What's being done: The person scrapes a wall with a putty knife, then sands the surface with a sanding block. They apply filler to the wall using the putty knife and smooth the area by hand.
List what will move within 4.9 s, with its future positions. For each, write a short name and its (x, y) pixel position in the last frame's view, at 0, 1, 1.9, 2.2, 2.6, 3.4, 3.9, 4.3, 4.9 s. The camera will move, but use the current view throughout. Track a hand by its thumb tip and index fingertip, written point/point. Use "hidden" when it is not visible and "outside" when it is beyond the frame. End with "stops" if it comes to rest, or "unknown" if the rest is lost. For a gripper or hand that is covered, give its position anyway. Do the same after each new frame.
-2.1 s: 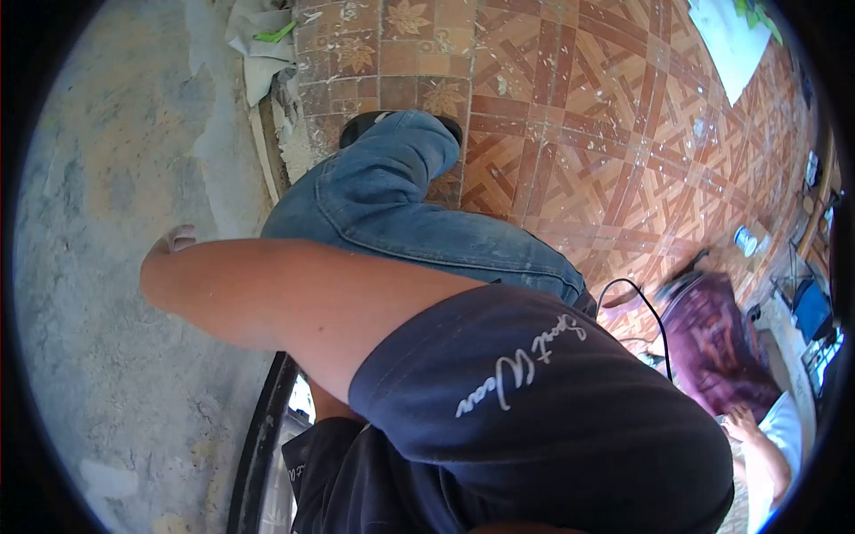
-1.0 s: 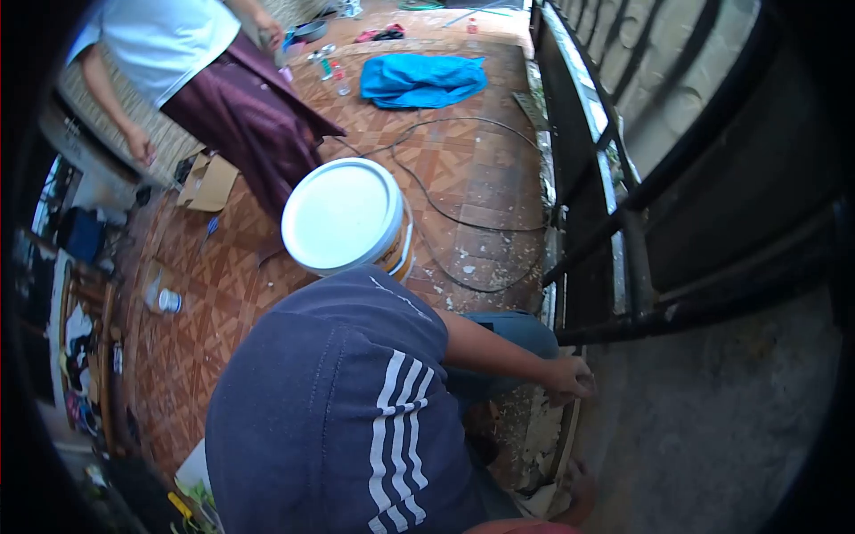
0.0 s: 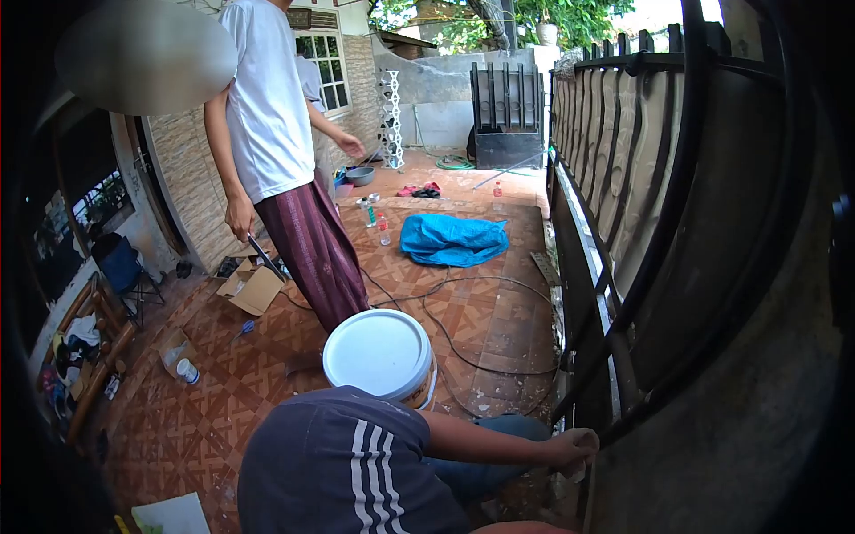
brown sandpaper block: (584, 443) (589, 492) (638, 472) hidden hidden hidden hidden hidden (637, 440)
left hand: (593, 451)/(594, 447) (597, 488)/(601, 485) (642, 473)/(640, 464) (641, 443)/(643, 442) (641, 448)/(640, 445) (643, 439)/(641, 431) (616, 502)/(611, 504) outside (640, 442)/(640, 432)
right hand: (548, 503)/(552, 504) (525, 503)/(532, 510) (486, 518)/(494, 526) (495, 523)/(500, 530) (499, 512)/(506, 518) (491, 520)/(496, 529) (493, 518)/(499, 525) (494, 527)/(501, 533) (488, 517)/(498, 522)

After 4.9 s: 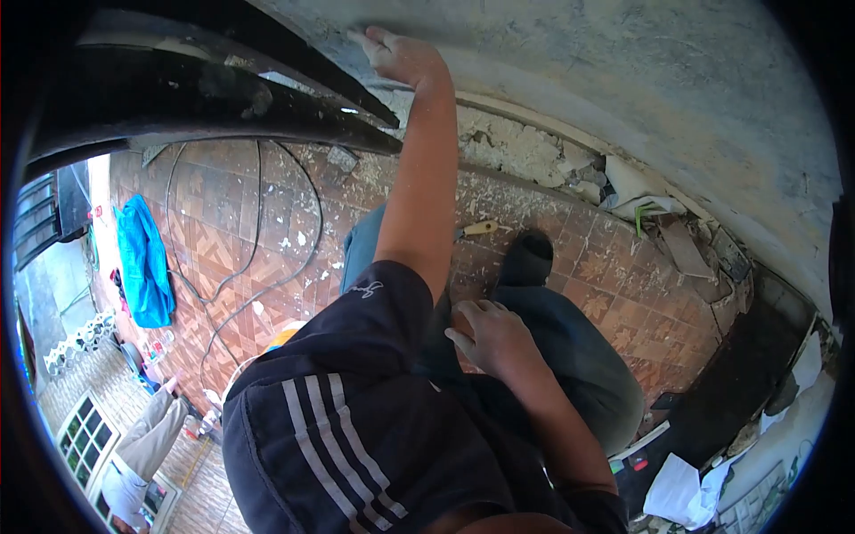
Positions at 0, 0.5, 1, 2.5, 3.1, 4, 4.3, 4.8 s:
brown sandpaper block: (374, 35) (415, 75) hidden hidden (513, 189) (445, 231) (432, 218) (410, 196)
left hand: (379, 32)/(362, 28) (425, 78)/(422, 78) (473, 72)/(467, 55) (610, 225)/(616, 221) (515, 180)/(519, 171) (448, 208)/(459, 191) (410, 189)/(416, 174) (396, 162)/(398, 149)
right hand: (453, 333)/(465, 310) (456, 336)/(469, 315) (465, 339)/(475, 313) (459, 350)/(473, 331) (451, 312)/(472, 294) (420, 261)/(451, 236) (373, 260)/(394, 248) (350, 226)/(366, 225)

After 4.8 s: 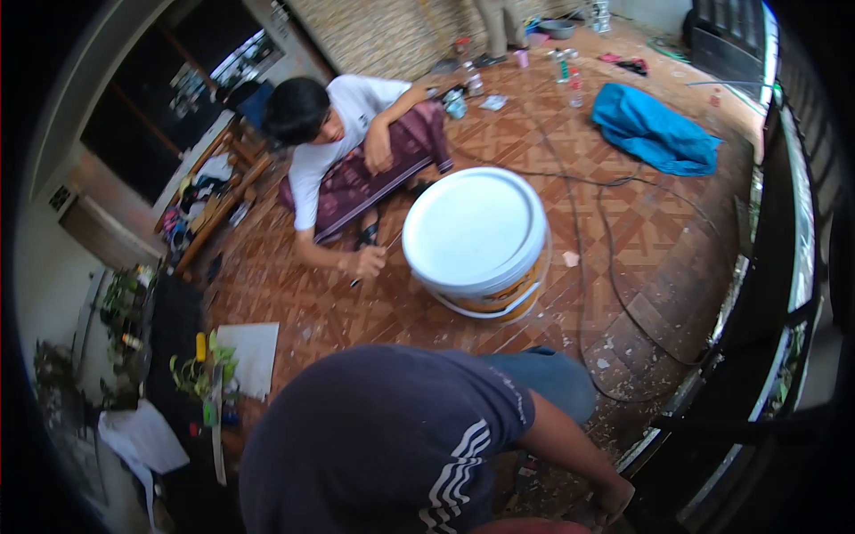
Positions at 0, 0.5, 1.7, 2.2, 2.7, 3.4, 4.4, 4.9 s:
brown sandpaper block: (579, 533) (597, 523) outside outside hidden hidden hidden hidden
left hand: (603, 526)/(608, 528) (599, 531)/(604, 526) outside outside outside outside outside outside
right hand: (601, 533)/outside outside outside outside outside outside outside outside

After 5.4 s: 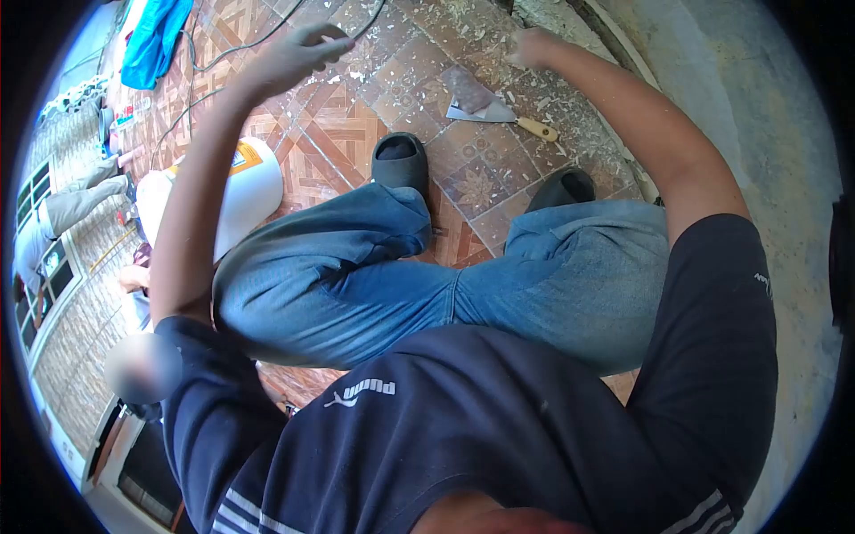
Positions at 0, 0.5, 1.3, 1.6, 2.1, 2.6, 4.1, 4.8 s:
putty knife with wooden handle: (500, 115) (501, 116) (545, 48) (584, 41) (608, 73) (629, 105) (628, 115) (607, 59)
left hand: (354, 52)/(346, 47) (387, 110)/(381, 96) (389, 102)/(384, 89) (392, 104)/(388, 92) (400, 102)/(395, 91) (399, 101)/(392, 93) (395, 98)/(389, 89) (398, 96)/(394, 85)
right hand: (512, 64)/(517, 49) (535, 144)/(539, 126) (568, 68)/(580, 65) (603, 59)/(610, 53) (641, 100)/(641, 100) (644, 105)/(647, 108) (645, 114)/(647, 115) (620, 50)/(623, 52)

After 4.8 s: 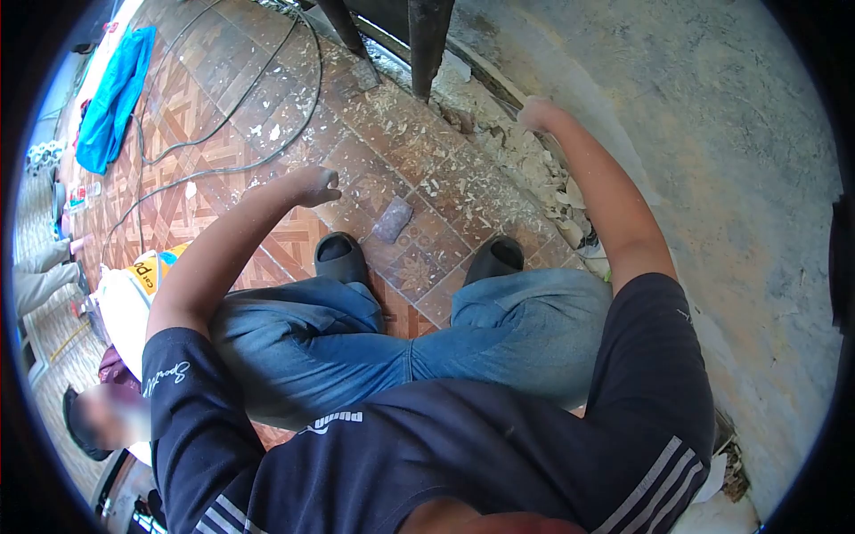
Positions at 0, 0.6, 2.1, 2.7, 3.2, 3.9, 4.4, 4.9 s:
putty knife with wooden handle: (517, 128) (488, 83) hidden (528, 100) (590, 165) (563, 125) (538, 92) (596, 68)
left hand: (338, 198)/(332, 187) (337, 204)/(330, 194) (353, 192)/(346, 182) (356, 200)/(348, 187) (442, 190)/(438, 178) (392, 174)/(383, 166) (386, 171)/(378, 162) (383, 174)/(376, 164)
right hand: (527, 119)/(529, 119) (508, 100)/(514, 96) (586, 160)/(593, 163) (537, 113)/(548, 112) (591, 94)/(589, 111) (530, 59)/(532, 97) (495, 64)/(520, 97) (506, 79)/(530, 104)

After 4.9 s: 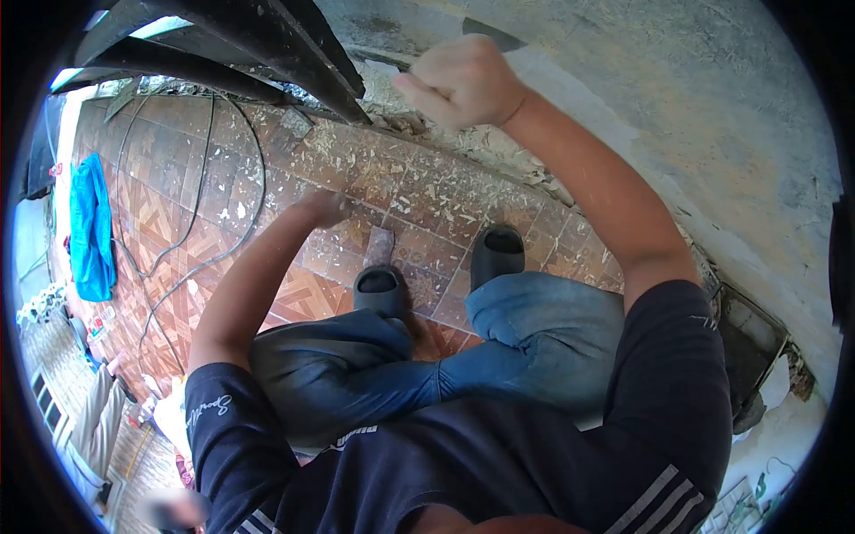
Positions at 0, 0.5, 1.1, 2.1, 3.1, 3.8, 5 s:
putty knife with wooden handle: (490, 36) (484, 52) (497, 53) (489, 49) (489, 63) (492, 57) (529, 52)
right hand: (390, 103)/(434, 113) (399, 101)/(448, 113) (415, 101)/(459, 112) (399, 90)/(443, 103) (403, 94)/(426, 105) (415, 107)/(458, 120) (448, 95)/(487, 110)

